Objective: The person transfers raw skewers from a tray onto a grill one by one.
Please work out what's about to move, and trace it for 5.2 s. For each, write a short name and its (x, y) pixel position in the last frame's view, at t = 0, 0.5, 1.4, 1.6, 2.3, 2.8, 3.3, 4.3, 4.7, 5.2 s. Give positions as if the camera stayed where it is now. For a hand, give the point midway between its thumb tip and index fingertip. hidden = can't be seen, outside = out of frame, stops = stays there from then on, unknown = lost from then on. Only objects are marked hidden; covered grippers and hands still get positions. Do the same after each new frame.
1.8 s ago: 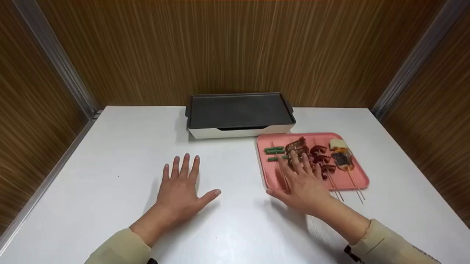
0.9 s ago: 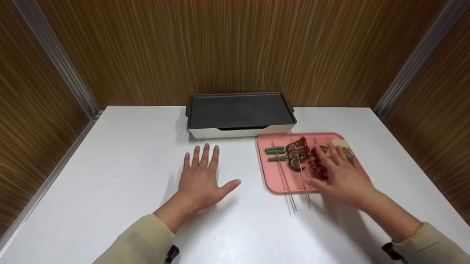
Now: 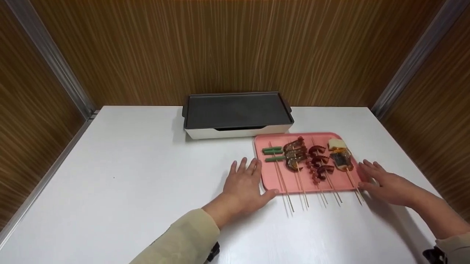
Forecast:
green pepper skewer: (273, 155) (273, 155) (277, 154) (278, 155) (281, 154) (282, 154) (282, 154) (283, 154) (286, 146) (287, 115)
left hand: (271, 173) (273, 177) (273, 176) (273, 177) (272, 178) (273, 178) (282, 177) (293, 190) (293, 189) (287, 161)

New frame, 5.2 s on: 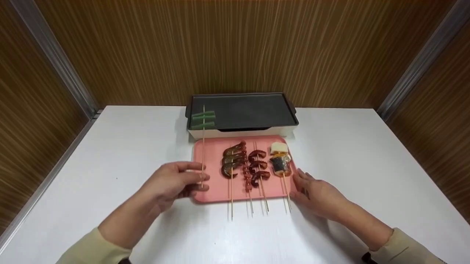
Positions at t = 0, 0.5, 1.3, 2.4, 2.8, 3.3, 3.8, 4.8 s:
green pepper skewer: (203, 121) (201, 101) (201, 107) stops
shrimp skewer: (232, 161) (232, 161) (232, 161) (232, 161) (232, 161) (232, 160) (231, 159) (232, 133)
left hand: (208, 169) (208, 138) (207, 140) (230, 195) (237, 197) (239, 194) (238, 194) (238, 172)

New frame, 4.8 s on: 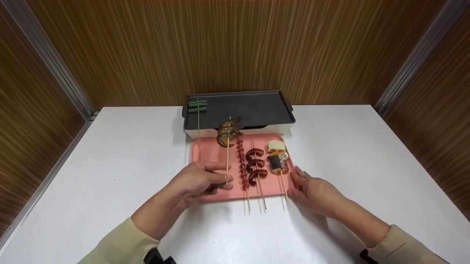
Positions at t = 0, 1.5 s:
shrimp skewer: (228, 132) (219, 108)
left hand: (235, 171) (230, 133)

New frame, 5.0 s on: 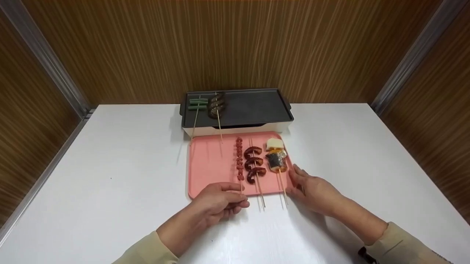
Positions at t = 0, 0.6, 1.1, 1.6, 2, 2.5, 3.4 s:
thin red meat skewer: (239, 159) (242, 150) (243, 148) (242, 127) (239, 107) (237, 101) (234, 107)
left hand: (249, 191) (248, 186) (248, 184) (249, 164) (249, 140) (248, 125) (245, 126)

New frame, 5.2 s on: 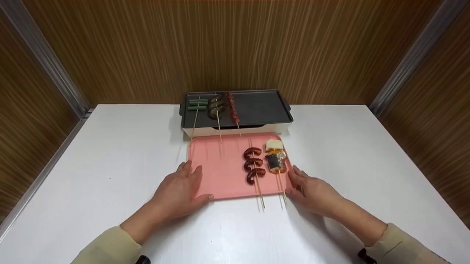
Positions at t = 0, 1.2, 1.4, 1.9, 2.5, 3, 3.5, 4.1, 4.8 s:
mixed tofu and fish cake skewer: (275, 157) (275, 157) (275, 157) (275, 157) (275, 155) (282, 138) (280, 101) (273, 101) (273, 104)
right hand: (291, 178) (295, 179) (292, 182) (288, 185) (287, 187) (297, 175) (292, 131) (283, 123) (286, 130)

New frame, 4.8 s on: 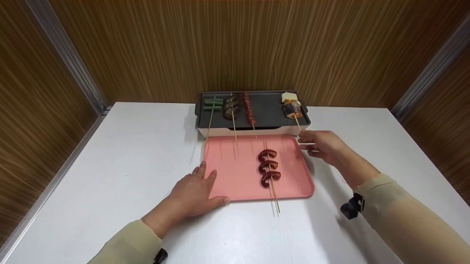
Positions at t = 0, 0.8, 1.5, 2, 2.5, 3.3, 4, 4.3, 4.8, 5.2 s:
dark red octopus tentacle skewer: (268, 166) (268, 166) (268, 166) (268, 166) (269, 166) (276, 160) (283, 151) (285, 144) (279, 122) (272, 107)
right hand: (303, 133) (296, 174) (287, 190) (281, 192) (282, 195) (290, 190) (299, 182) (301, 177) (293, 152) (283, 132)

